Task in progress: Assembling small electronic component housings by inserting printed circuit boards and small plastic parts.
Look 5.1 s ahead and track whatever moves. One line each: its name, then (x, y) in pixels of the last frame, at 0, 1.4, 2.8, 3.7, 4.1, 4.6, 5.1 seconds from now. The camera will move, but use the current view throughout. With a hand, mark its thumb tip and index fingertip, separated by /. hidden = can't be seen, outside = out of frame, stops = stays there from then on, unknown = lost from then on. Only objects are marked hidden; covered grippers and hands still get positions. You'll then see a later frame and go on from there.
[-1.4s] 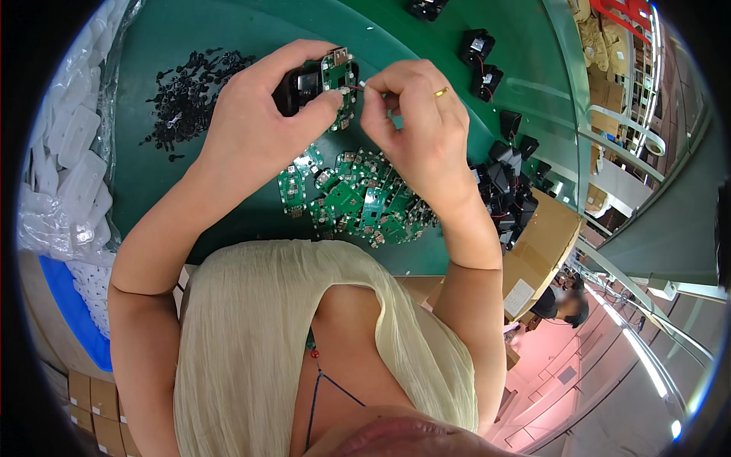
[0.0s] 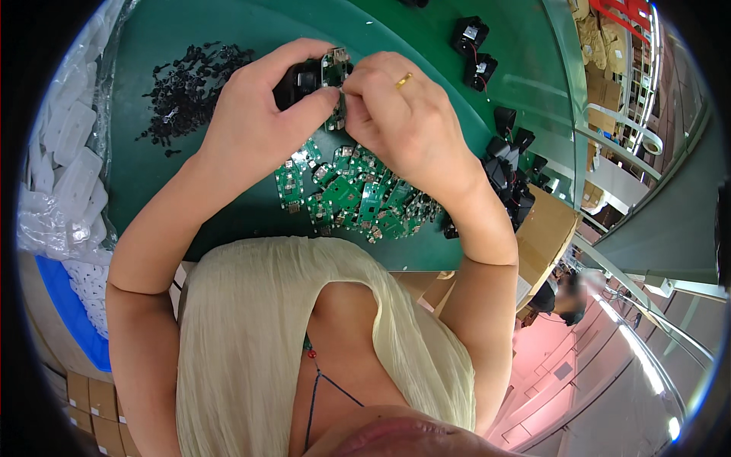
black plastic housing with wires: (302, 82) (309, 66) (344, 40) (354, 64) (344, 62) (320, 53) outside
green circuit board: (335, 82) (352, 84) (356, 58) (358, 68) (345, 64) (320, 53) outside
black plastic housing with wires: (480, 71) (480, 71) (480, 71) (480, 71) (480, 71) (480, 71) (458, 34)
left hand: (330, 91)/(332, 56) (351, 70)/(352, 55) (322, 45)/(348, 32) (324, 62)/(350, 34) (336, 60)/(338, 28) (327, 56)/(330, 18) outside
right hand: (359, 96)/(357, 86) (353, 121)/(348, 47) (366, 73)/(377, 66) (371, 100)/(377, 74) (359, 83)/(377, 58) (326, 77)/(357, 21) (438, 36)/(478, 22)

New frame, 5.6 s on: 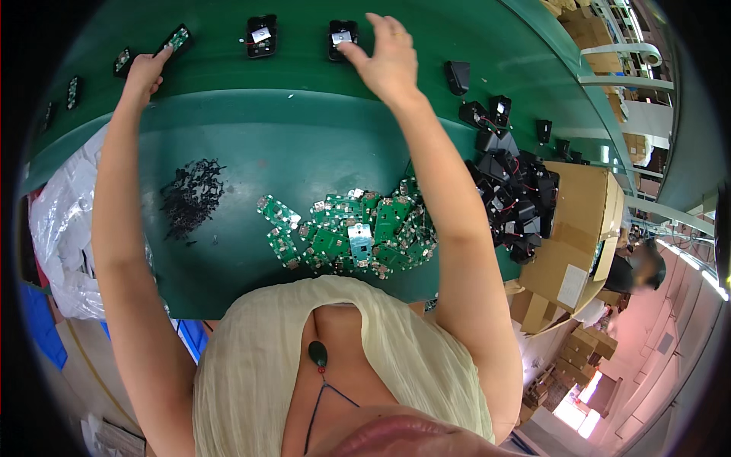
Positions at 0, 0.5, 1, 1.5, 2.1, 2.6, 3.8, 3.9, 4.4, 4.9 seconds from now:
black plastic housing with wires: (262, 35) (263, 48) (263, 85) (266, 140) (275, 152) hidden (285, 166) (282, 165) (282, 170) (279, 171)
green circuit board: (279, 214) (279, 214) (277, 201) (342, 144) (306, 142) hidden (307, 147) (307, 147) (312, 157) (309, 162)
black plastic housing with wires: (343, 40) (422, 61) (345, 63) stops
left hand: (171, 48)/(160, 59) (273, 29)/(275, 11) (255, 51)/(255, 56) (262, 127)/(274, 127) (277, 138)/(288, 137) unknown
right hand: (343, 47)/(375, 15) (416, 72)/(432, 46) (277, 215)/(270, 184) (333, 150)/(340, 119) (310, 148)/(319, 138) unknown

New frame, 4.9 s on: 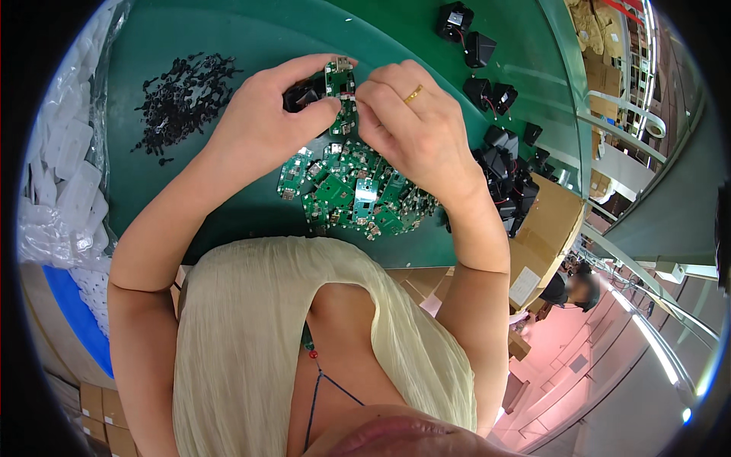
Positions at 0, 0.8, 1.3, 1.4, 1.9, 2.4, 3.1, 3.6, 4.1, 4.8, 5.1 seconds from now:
black plastic housing with wires: (305, 95) (309, 96) (307, 86) (318, 101) (318, 70) (329, 70) (326, 87) (326, 83) outside outside outside
green circuit board: (340, 95) (330, 81) (342, 77) (359, 91) (314, 115) (345, 91) (338, 76) (329, 82) outside outside outside
black plastic housing with wires: (455, 22) (455, 22) (455, 22) (455, 22) (455, 22) (455, 22) (455, 22) (455, 22) (447, 2) (357, 49) (441, 29)
black plastic housing with wires: (501, 98) (501, 98) (501, 98) (501, 98) (501, 98) (501, 98) (501, 98) (501, 98) (501, 98) (501, 98) (484, 69)
left hand: (326, 107)/(344, 71) (321, 105)/(334, 62) (337, 82)/(347, 58) (346, 84)/(354, 71) (324, 72)/(338, 54) (312, 58)/(347, 35) (333, 82)/(340, 36) (311, 79)/(323, 41) outside (349, 38)/(354, 19) (431, 19)/(424, 6)
right hand: (369, 110)/(368, 95) (353, 114)/(351, 104) (354, 125)/(353, 44) (351, 130)/(353, 54) (318, 161)/(336, 90) (354, 96)/(366, 87) (344, 97)/(346, 84) (317, 104)/(344, 47) (424, 5)/outside (364, 75)/(401, 20) (469, 63)/(499, 61)

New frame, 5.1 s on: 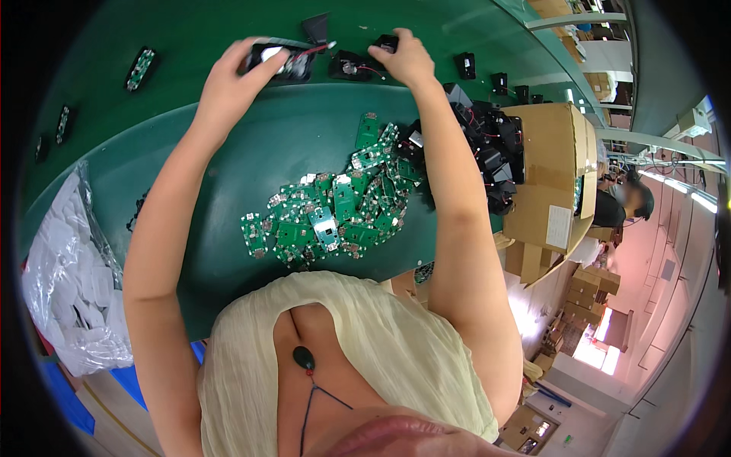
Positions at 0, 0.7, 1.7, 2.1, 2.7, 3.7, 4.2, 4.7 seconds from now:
black plastic housing with wires: (278, 61) (338, 22) (233, 65) (213, 149) (228, 182) (214, 184) (212, 182) (210, 188)
green circuit board: (368, 129) (368, 129) (368, 129) (368, 131) (278, 118) (241, 135) (224, 164) (241, 168)
black plastic housing with wires: (349, 66) (363, 55) hidden hidden (364, 43) stops
black plastic housing with wires: (387, 46) (407, 40) stops
left hand: (278, 54)/(273, 45) (335, 18)/(324, 12) (234, 44)/(239, 45) (216, 140)/(218, 128) (250, 165)/(252, 156) (243, 162)/(245, 152) (237, 158)/(244, 139) (255, 167)/(252, 152)
right hand: (372, 50)/(399, 29) (360, 71)/(366, 38) (363, 45)/(369, 22) (379, 118)/(405, 106) (314, 119)/(308, 106) (286, 135)/(289, 124) (280, 179)/(261, 165) (260, 144)/(259, 134)

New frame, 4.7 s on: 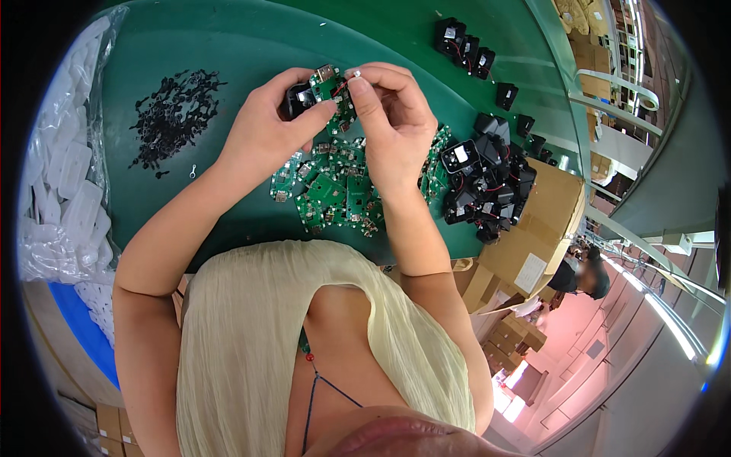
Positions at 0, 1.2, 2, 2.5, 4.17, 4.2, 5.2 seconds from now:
black plastic housing with wires: (304, 99) (282, 85) (280, 87) (283, 90) (316, 94) (319, 94) (307, 79)
green circuit board: (332, 97) (315, 87) (308, 81) (310, 66) (331, 83) (329, 86) (300, 101)
left hand: (336, 104)/(330, 87) (320, 88)/(313, 71) (305, 81)/(298, 61) (306, 78)/(299, 58) (305, 58)/(321, 60) (307, 57)/(327, 62) (296, 67)/(314, 56)
right hand: (355, 85)/(358, 75) (338, 83)/(344, 74) (337, 91)/(339, 85) (329, 89)/(333, 85) (317, 115)/(335, 46) (318, 124)/(335, 47) (308, 127)/(320, 89)

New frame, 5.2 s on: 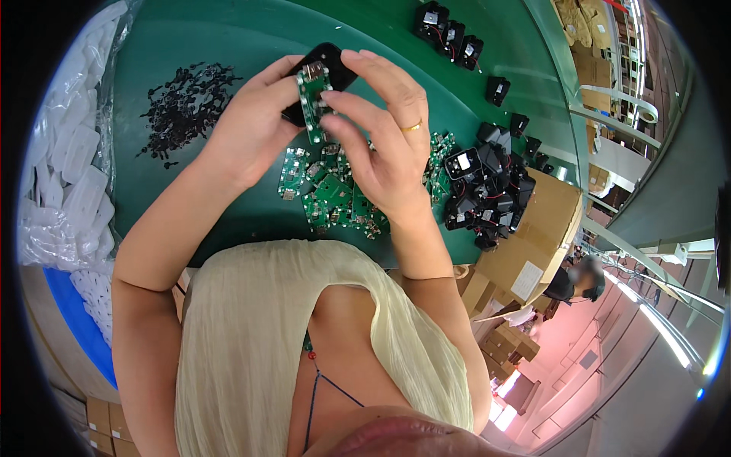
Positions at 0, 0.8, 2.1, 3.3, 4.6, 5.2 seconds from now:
black plastic housing with wires: (320, 80) (330, 70) (310, 79) outside hidden hidden
green circuit board: (315, 101) (340, 79) (314, 80) outside hidden hidden
black plastic housing with wires: (431, 22) (431, 22) (431, 22) (392, 8) (327, 102) (323, 102)
black plastic housing with wires: (451, 39) (451, 39) (451, 39) (438, 26) (464, 46) (464, 46)
green circuit board: hidden hidden hidden hidden (402, 133) (362, 100)
left hand: (312, 67)/(329, 58) (315, 66)/(340, 58) (309, 70)/(323, 43) outside (324, 92)/(320, 77) (327, 95)/(324, 78)
right hand: (321, 127)/(336, 90) (349, 87)/(357, 80) (329, 94)/(341, 46) (427, 29)/(449, 12) (419, 141)/(412, 135) (385, 95)/(376, 98)

